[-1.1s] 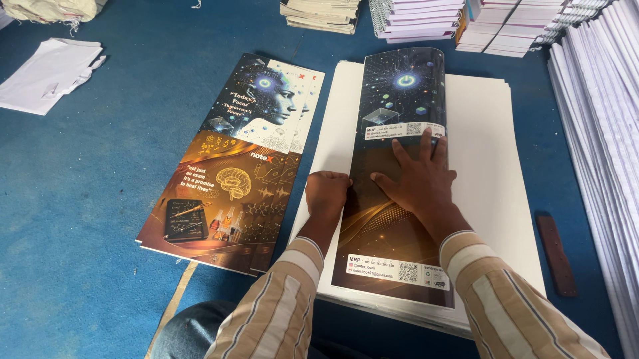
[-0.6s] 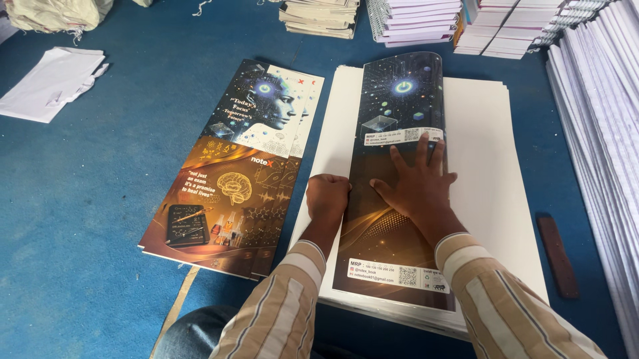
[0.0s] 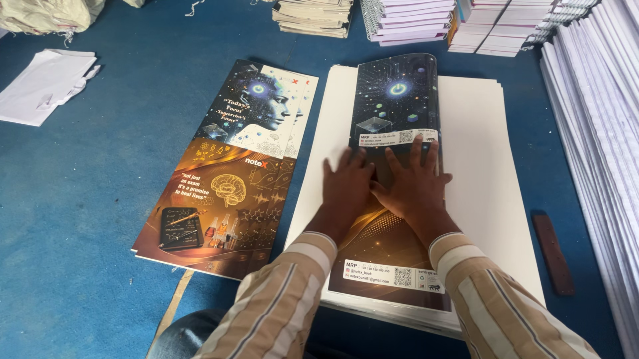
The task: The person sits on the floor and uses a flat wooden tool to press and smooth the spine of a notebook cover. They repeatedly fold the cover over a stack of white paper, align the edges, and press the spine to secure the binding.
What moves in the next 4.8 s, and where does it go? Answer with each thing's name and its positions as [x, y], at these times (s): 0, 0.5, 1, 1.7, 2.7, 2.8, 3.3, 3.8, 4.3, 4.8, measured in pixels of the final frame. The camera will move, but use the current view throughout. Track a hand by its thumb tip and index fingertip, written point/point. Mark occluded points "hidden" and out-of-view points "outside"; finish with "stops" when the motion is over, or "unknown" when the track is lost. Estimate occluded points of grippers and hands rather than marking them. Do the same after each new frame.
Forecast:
flat dark wooden tool: [552, 253] [552, 253] [552, 253] [552, 253] [552, 253] [552, 253] [552, 253] [552, 253] [549, 252] [560, 214]
left hand: [369, 186]/[370, 168] [377, 181]/[372, 171] [381, 179]/[373, 164] [388, 184]/[378, 152] [390, 186]/[381, 152] stops
right hand: [370, 188]/[389, 148] [379, 186]/[390, 151] [386, 177]/[413, 144] [391, 174]/[422, 148] [398, 186]/[399, 164] [412, 172]/[426, 156] [491, 166]/[492, 166] [538, 199]/[539, 198] [541, 235]/[563, 237] [552, 206]/[564, 197]

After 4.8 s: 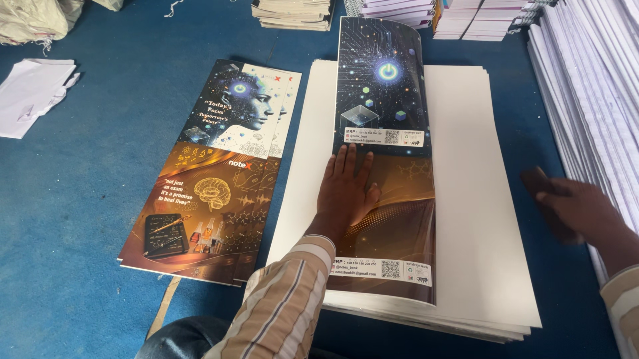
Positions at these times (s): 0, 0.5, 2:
flat dark wooden tool: [551, 205] [474, 176] [438, 178]
right hand: [543, 196]/[556, 187] [465, 182]/[461, 161] [429, 185]/[418, 163]

